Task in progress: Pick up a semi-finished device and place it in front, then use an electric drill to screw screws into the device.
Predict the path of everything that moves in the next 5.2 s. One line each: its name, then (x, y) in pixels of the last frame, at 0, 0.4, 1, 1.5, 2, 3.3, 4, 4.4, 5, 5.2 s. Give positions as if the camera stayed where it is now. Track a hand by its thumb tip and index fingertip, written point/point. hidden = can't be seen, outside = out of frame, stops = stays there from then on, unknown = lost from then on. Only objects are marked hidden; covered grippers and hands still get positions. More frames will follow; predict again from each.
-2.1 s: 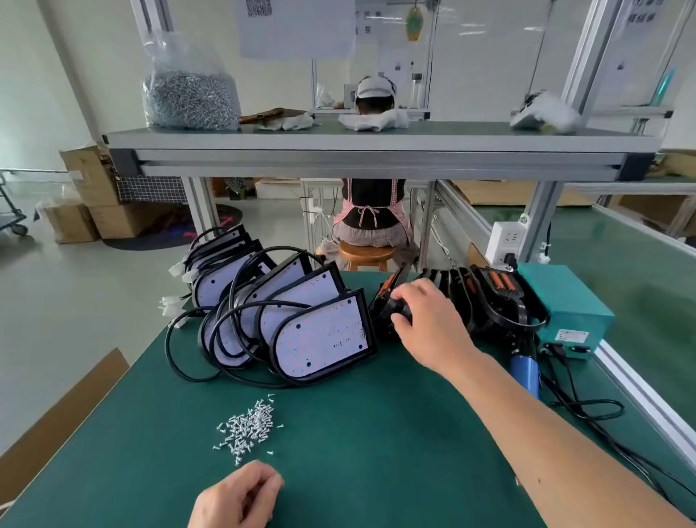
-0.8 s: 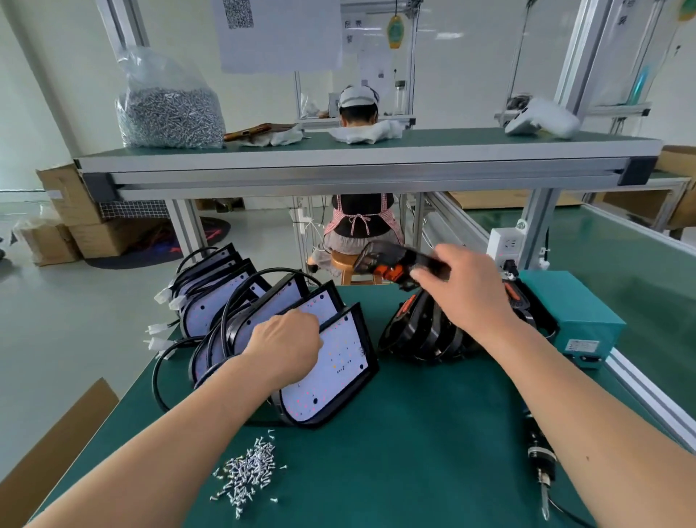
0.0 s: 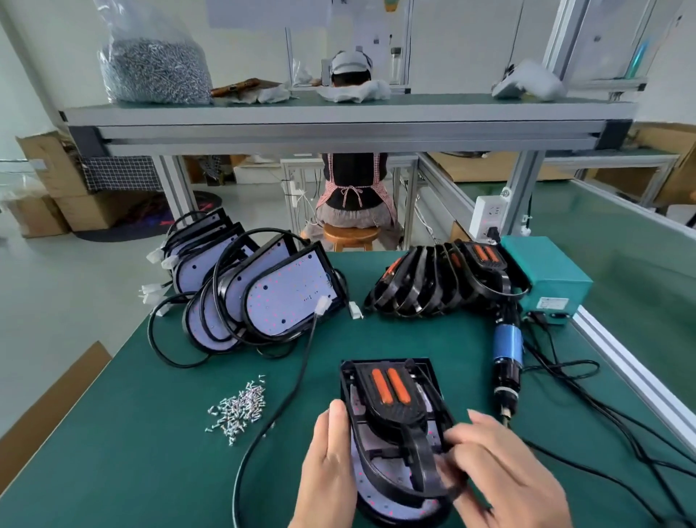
black LED panel device with cord: (391, 452) (399, 460) (398, 463) (395, 456) (405, 454) (402, 451) (416, 451) stops
black cover with orange strips: (396, 412) (403, 422) (403, 421) (398, 418) (415, 422) (412, 413) (414, 429) stops
blue and black electric screwdriver: (507, 351) (507, 351) (507, 351) (507, 351) (507, 351) (507, 351) (507, 344) (529, 349) (501, 315) (502, 315)
small silver screw: hidden hidden hidden hidden hidden hidden (328, 385) (378, 371) (402, 381) (401, 388)
left hand: (336, 414)/(349, 398) (349, 410)/(361, 423) (373, 430)/(374, 419) (369, 408)/(389, 407) (348, 399)/(342, 436) (279, 431)/(284, 422) (325, 392)/(324, 384) (372, 378)/(380, 366) (395, 388)/(409, 378) (393, 394)/(407, 386)
right hand: (461, 446)/(461, 466) outside/(447, 514) (469, 491)/(440, 482) (442, 477)/(425, 428) (401, 518)/(400, 435) (395, 487)/(397, 429) (489, 362)/(525, 351) (519, 341)/(514, 357) (516, 294)/(484, 281) (505, 297)/(481, 290)

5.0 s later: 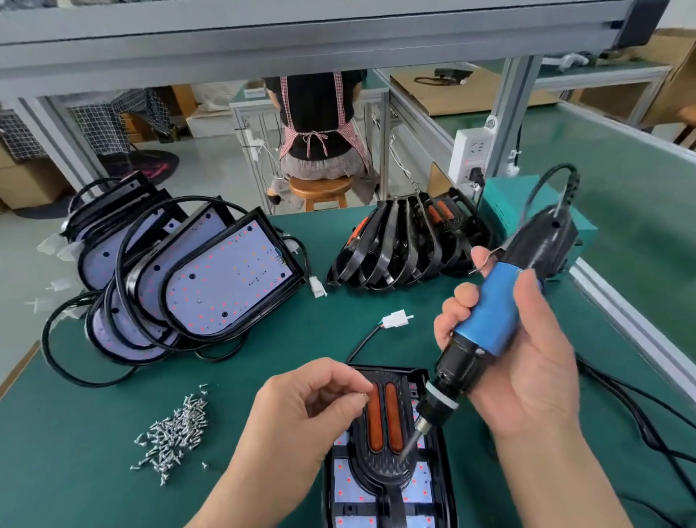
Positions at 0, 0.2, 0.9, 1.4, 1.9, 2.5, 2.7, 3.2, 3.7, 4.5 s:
black LED panel device with cord: (389, 457) (389, 457) (389, 457) (389, 457) (389, 457) (389, 457) (389, 457) (389, 457) (386, 478) (387, 475)
blue and black electric screwdriver: (495, 307) (495, 306) (572, 286) (579, 292) (578, 292) (570, 287) (567, 288) (578, 296) (544, 294) (538, 293)
small silver screw: (368, 394) (367, 401) (383, 388) (387, 387) (389, 385) (392, 368) (393, 372) (408, 390) (425, 412) (425, 413)
left hand: (360, 400)/(374, 394) (358, 406)/(373, 401) (390, 406)/(390, 377) (388, 402)/(390, 373) (394, 398)/(394, 372) (384, 369)/(405, 360) (385, 374)/(404, 362) (401, 393)/(413, 357) (399, 415)/(339, 341) (395, 406)/(340, 342)
right hand: (513, 270)/(468, 251) (498, 275)/(465, 262) (568, 227)/(553, 233) (577, 231)/(566, 241) (574, 232)/(565, 245) (548, 238)/(547, 257) (538, 242)/(545, 254) (537, 252)/(549, 264) (497, 266)/(521, 274) (486, 264)/(513, 268)

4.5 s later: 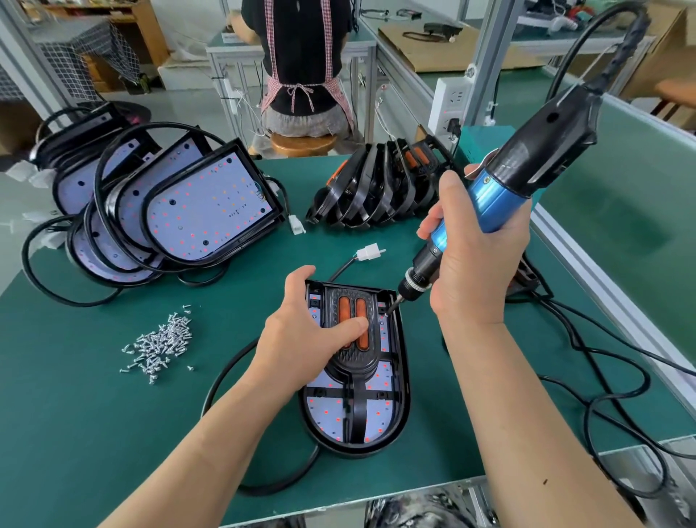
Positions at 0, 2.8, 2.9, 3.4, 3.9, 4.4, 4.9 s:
black LED panel device with cord: (355, 375) (326, 342) stops
black cover with orange strips: (355, 343) (315, 314) stops

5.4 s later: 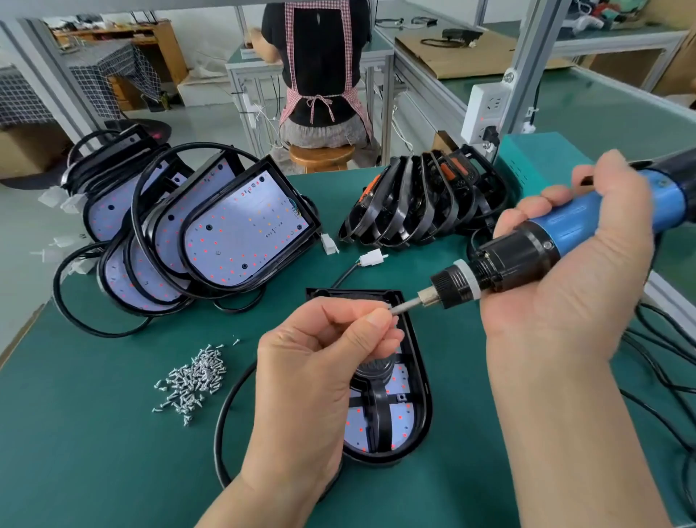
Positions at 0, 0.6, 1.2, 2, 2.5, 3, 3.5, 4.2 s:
black LED panel device with cord: (383, 386) (368, 378) (370, 379) (371, 378) (384, 387) stops
black cover with orange strips: (374, 370) (364, 343) (365, 343) (368, 342) (379, 356) stops
blue and black electric screwdriver: hidden (554, 239) (516, 251) (476, 255) (596, 230) (626, 274) (637, 288) (575, 213)
small silver screw: hidden (420, 389) (416, 403) hidden hidden hidden hidden hidden

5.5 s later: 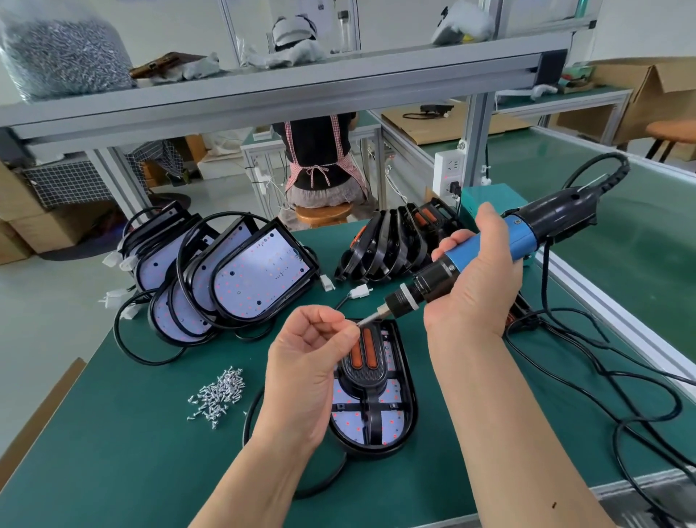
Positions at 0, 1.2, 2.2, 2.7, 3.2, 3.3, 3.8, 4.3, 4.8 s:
black LED panel device with cord: (372, 390) (364, 401) (368, 399) (384, 408) stops
black cover with orange strips: (365, 364) (362, 378) (371, 375) (381, 379) stops
blue and black electric screwdriver: (484, 248) (397, 277) (362, 288) (476, 289) (488, 296) (488, 297) (490, 288) (500, 285) (504, 282)
small silver screw: (357, 326) (341, 408) (328, 406) hidden hidden hidden hidden hidden hidden
small silver screw: hidden hidden hidden hidden hidden hidden (344, 367) (363, 365) (365, 364)
left hand: (356, 333)/(343, 319) (362, 361)/(349, 363) (356, 367)/(350, 363) (238, 369)/(245, 368) (237, 414)/(247, 410) (233, 414)/(243, 415) (344, 377)/(339, 352) (362, 374)/(358, 349) (364, 371)/(360, 348)
right hand: (473, 208)/(477, 216) (359, 263)/(371, 267) (320, 274)/(325, 261) (466, 249)/(468, 263) (477, 254)/(470, 266) (471, 255)/(470, 268) (477, 241)/(475, 255) (489, 229)/(487, 241) (489, 235)/(489, 245)

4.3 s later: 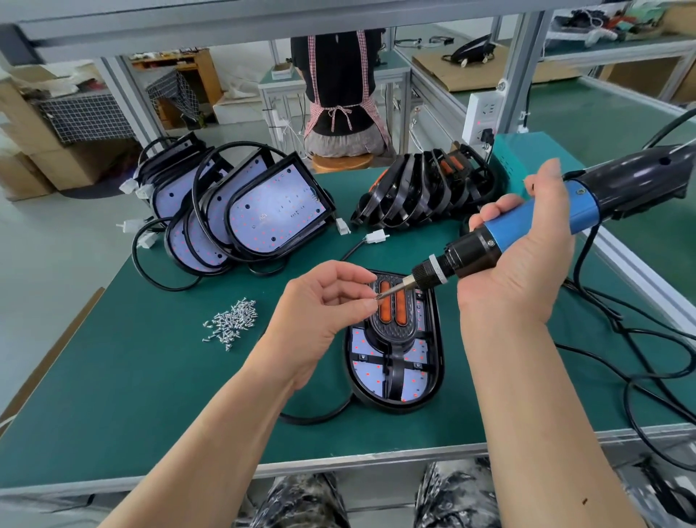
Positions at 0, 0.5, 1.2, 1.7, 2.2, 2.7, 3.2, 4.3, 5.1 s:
black LED panel device with cord: (394, 344) (394, 344) (394, 344) (391, 339) (392, 340) (392, 341) (396, 341) (407, 269) (569, 209)
black cover with orange strips: (394, 316) (394, 316) (394, 316) (392, 315) (392, 316) (393, 315) (396, 315) (408, 253) (574, 194)
blue and black electric screwdriver: (533, 221) (537, 220) (493, 175) (447, 168) (421, 169) (407, 166) (492, 204) (475, 255) (475, 255)
small silver screw: (376, 297) (379, 296) (367, 269) (363, 275) (359, 278) (359, 277) hidden hidden hidden
left hand: (375, 307)/(373, 281) (377, 304)/(375, 279) (382, 301)/(344, 273) (389, 306)/(372, 294) (389, 310)/(374, 299) (394, 302)/(372, 294) (373, 287)/(352, 309) (368, 207)/(369, 216) (520, 180)/(546, 152)
right hand: (531, 157)/(525, 174) (529, 166)/(525, 181) (468, 138)/(476, 153) (411, 148)/(424, 158) (384, 159)/(399, 166) (367, 154)/(374, 152) (465, 180)/(481, 194) (414, 266)/(389, 251) (551, 214)/(511, 189)

